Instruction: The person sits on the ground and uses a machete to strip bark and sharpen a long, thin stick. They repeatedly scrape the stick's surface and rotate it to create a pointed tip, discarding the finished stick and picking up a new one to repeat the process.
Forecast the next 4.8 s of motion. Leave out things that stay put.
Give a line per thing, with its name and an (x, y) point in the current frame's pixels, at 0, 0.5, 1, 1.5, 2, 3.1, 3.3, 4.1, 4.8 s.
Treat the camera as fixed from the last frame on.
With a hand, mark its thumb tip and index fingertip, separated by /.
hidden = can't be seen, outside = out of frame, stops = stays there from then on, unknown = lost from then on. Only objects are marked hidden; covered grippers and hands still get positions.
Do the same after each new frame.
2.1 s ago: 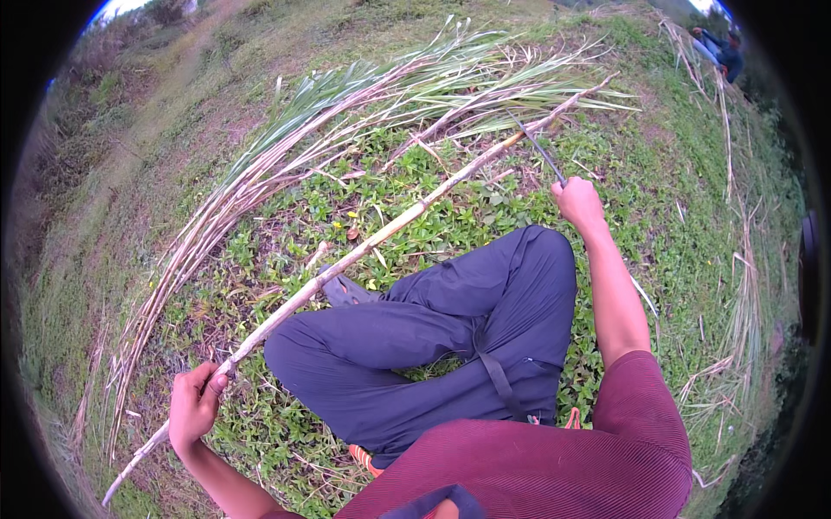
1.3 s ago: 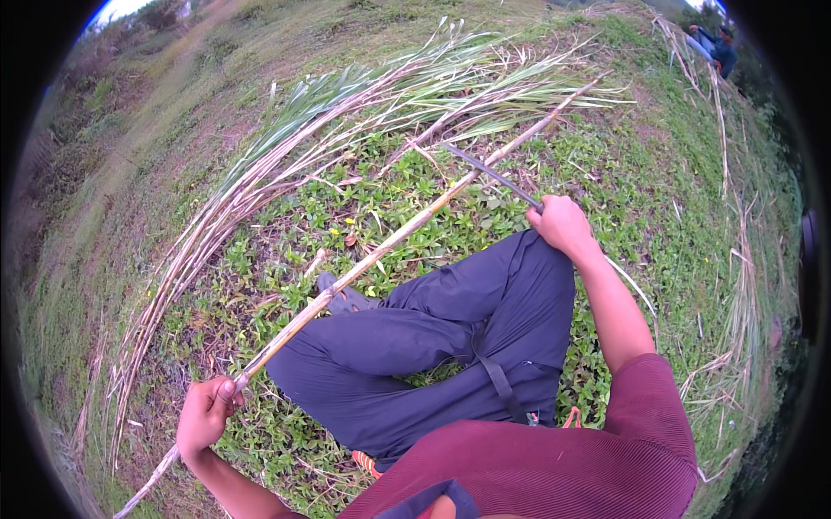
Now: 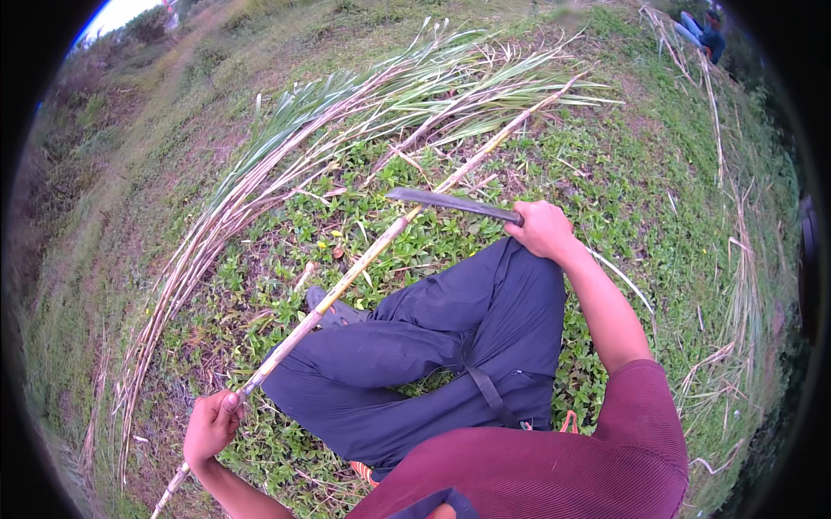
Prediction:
machete: (475, 208) (532, 171) (480, 207) (472, 219) (474, 211) (452, 233) (508, 165) (467, 229) (521, 192)
long pale cane stick: (353, 272) (368, 265) (398, 240) (393, 250) (401, 239) (388, 257) (389, 261) (397, 260) (425, 255)
left hand: (233, 392)/(237, 418) (237, 386)/(240, 415) (251, 399)/(249, 412) (234, 386)/(219, 384) (411, 262)/(378, 265) (360, 296)/(332, 317) (349, 312)/(321, 334) (335, 333)/(320, 338) (348, 345)/(333, 358)
right hand: (507, 224)/(523, 220) (545, 202)/(555, 209) (494, 227)/(513, 221) (488, 235)/(505, 229) (491, 230)/(505, 225) (501, 252)/(476, 228) (536, 203)/(524, 178) (509, 243)/(486, 219) (546, 223)/(527, 192)

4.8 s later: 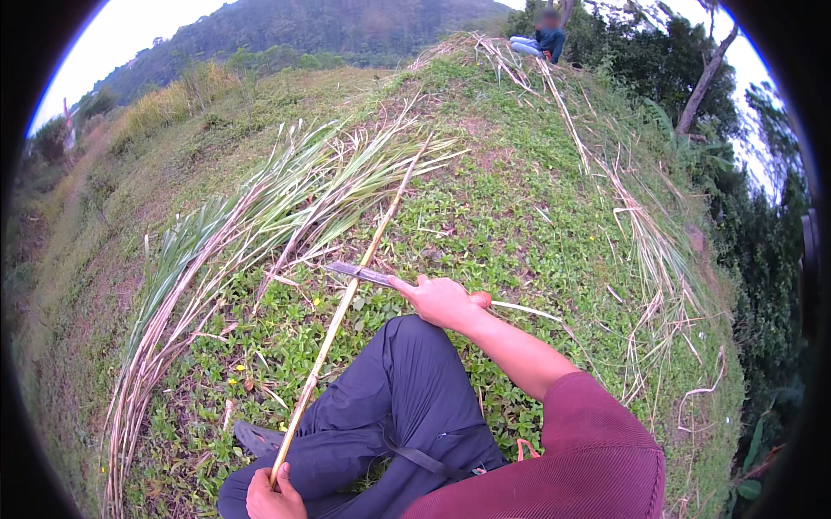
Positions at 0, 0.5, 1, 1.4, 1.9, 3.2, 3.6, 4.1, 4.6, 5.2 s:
machete: (384, 279) (367, 311) (367, 306) (371, 288) (326, 390) (407, 254) (358, 329) (362, 343) (359, 328) (409, 238)
long pale cane stick: (317, 368) (309, 362) (306, 359) (313, 348) (306, 377) (318, 358) (307, 413) (306, 421) (301, 404) (299, 395)
left hand: (283, 466)/(276, 481) (269, 465)/(262, 482) (263, 467)/(256, 480) (273, 469)/(267, 476) (280, 466)/(267, 473) (265, 472)/(265, 488) (278, 476)/(280, 497) (290, 483)/(286, 495) (269, 480)/(278, 495) (250, 509)/(254, 517)
right hand: (417, 298)/(390, 277) (402, 324)/(377, 311) (403, 319)/(378, 304) (402, 309)/(380, 292) (375, 388)/(332, 384) (429, 272)/(411, 254) (408, 330)/(379, 320) (411, 341)/(382, 331) (407, 329)/(376, 317) (434, 254)/(419, 239)

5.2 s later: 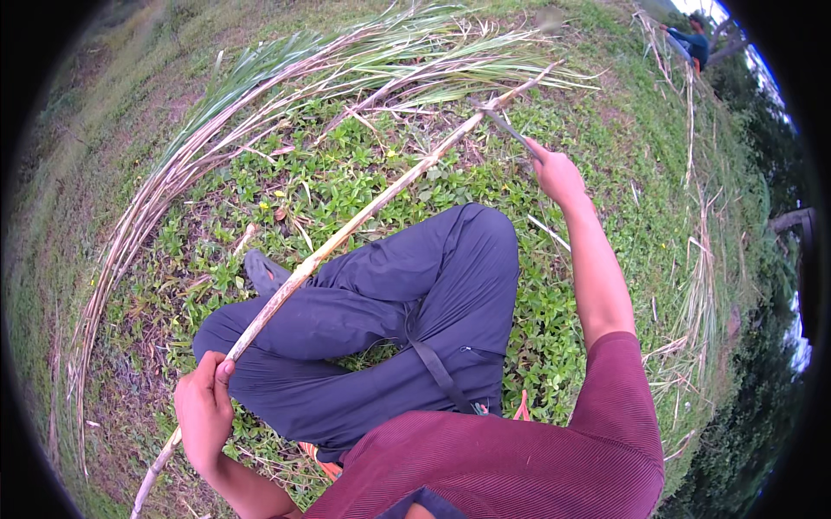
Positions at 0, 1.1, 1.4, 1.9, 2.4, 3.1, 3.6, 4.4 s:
machete: (515, 135) (438, 175) (475, 141) (469, 156) (453, 173) (510, 187) (474, 205) (500, 190)
long pale cane stick: (335, 241) (327, 243) (336, 241) (346, 247) (343, 265) (407, 213) (429, 221) (449, 240)
left hand: (226, 358)/(226, 369) (194, 400)/(195, 401) (203, 397)/(207, 404) (200, 402)/(208, 414) (199, 451)/(197, 456) (396, 230)/(384, 241) (402, 260)/(401, 279) (396, 323)/(392, 332)
right hand: (533, 163)/(524, 141) (487, 186)/(471, 166) (501, 167)/(493, 146) (495, 179)/(485, 156) (473, 190)/(464, 169) (511, 222)/(520, 206) (491, 241)/(497, 210) (528, 203)/(540, 212)

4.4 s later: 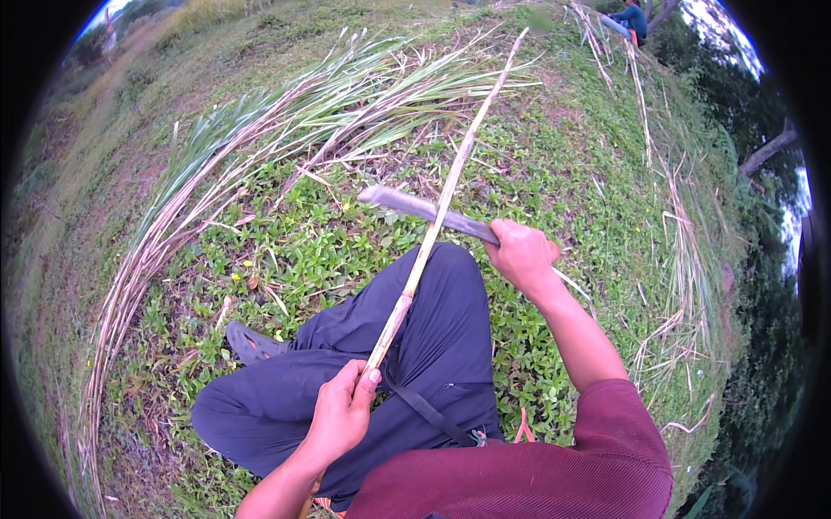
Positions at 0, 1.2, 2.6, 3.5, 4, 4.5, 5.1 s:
machete: (457, 222) (406, 327) (455, 264) (469, 206) (426, 235) (417, 283) (488, 165)
long pale cane stick: (412, 284) (430, 239) (414, 289) (395, 317) (370, 307) (378, 317) (395, 294)
left hand: (374, 374)/(374, 382) (392, 404)/(371, 412) (385, 439)/(357, 451) (363, 414)/(363, 421) (342, 368)/(361, 396) (355, 381)/(363, 415) (360, 409)/(365, 435)
right hand: (487, 229)/(501, 235) (433, 298)/(456, 307) (489, 250)/(501, 256) (490, 235)/(501, 240) (458, 265)/(470, 269) (462, 265)/(473, 267) (503, 206)/(513, 214)

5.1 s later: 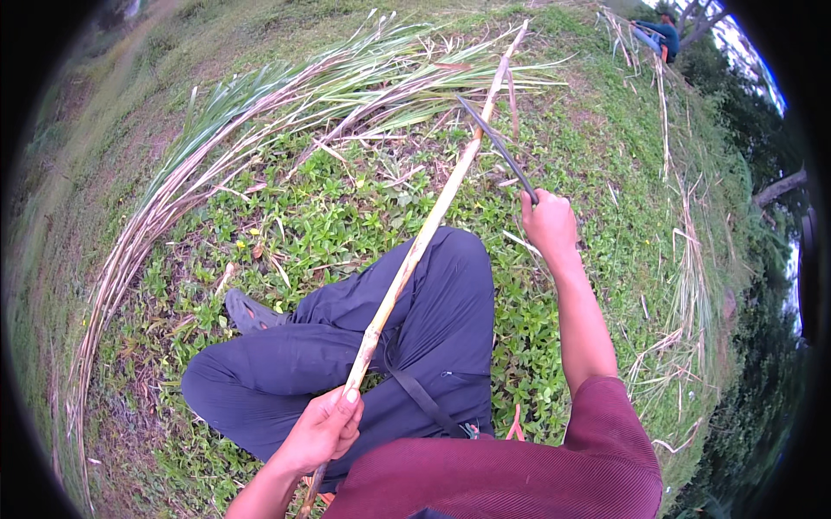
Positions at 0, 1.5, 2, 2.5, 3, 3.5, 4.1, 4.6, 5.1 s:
machete: (508, 158) (355, 297) (425, 243) (485, 181) (510, 170) (482, 171) (462, 211) (466, 214) (477, 211)
long pale cane stick: (403, 276) (376, 255) (380, 282) (386, 282) (380, 288) (378, 291) (375, 271) (299, 236) (338, 261)
left hand: (355, 391)/(357, 418) (321, 348)/(333, 376) (315, 388)/(321, 421) (318, 392)/(322, 424) (317, 394)/(324, 421) (327, 402)/(335, 413) (322, 389)/(331, 390) (241, 372)/(251, 380) (274, 410)/(276, 416)
right hand: (519, 202)/(528, 211) (397, 310)/(397, 286) (462, 241)/(477, 252) (501, 205)/(509, 209) (511, 200)/(518, 211) (496, 206)/(504, 212) (476, 244)/(485, 236) stops

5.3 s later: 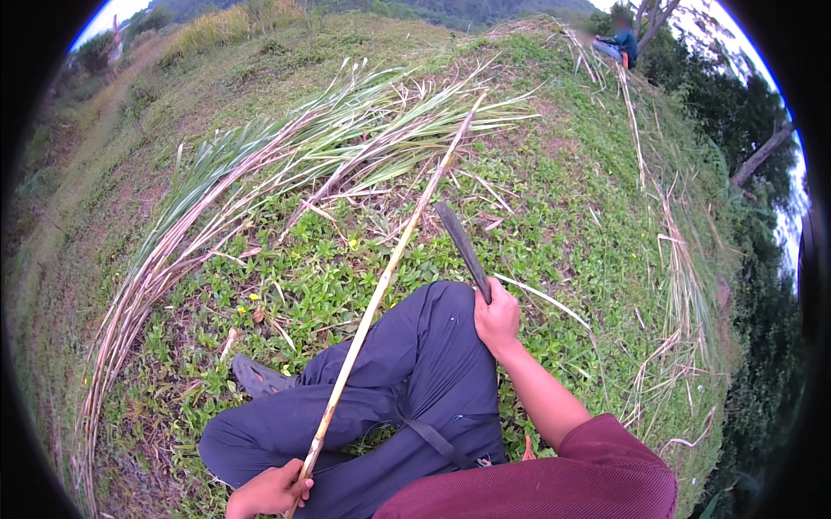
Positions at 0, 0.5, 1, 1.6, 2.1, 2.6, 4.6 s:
machete: (471, 259) (474, 261) (473, 264) (412, 319) (441, 219) (423, 278) (489, 188)
long pale cane stick: (361, 333) (375, 328) (388, 299) (397, 293) (412, 290) (409, 301) (436, 304)
left hand: (314, 481)/(308, 482) (326, 406)/(307, 396) (385, 332)/(369, 332) (394, 360)/(379, 370) (403, 388)/(375, 389) (396, 413)/(363, 411) (392, 394)/(401, 416)
right hand: (477, 289)/(482, 282) (478, 290)/(483, 284) (476, 291)/(482, 284) (443, 318)/(453, 308) (459, 245)/(466, 251) (461, 265)/(471, 265) (489, 222)/(498, 235)

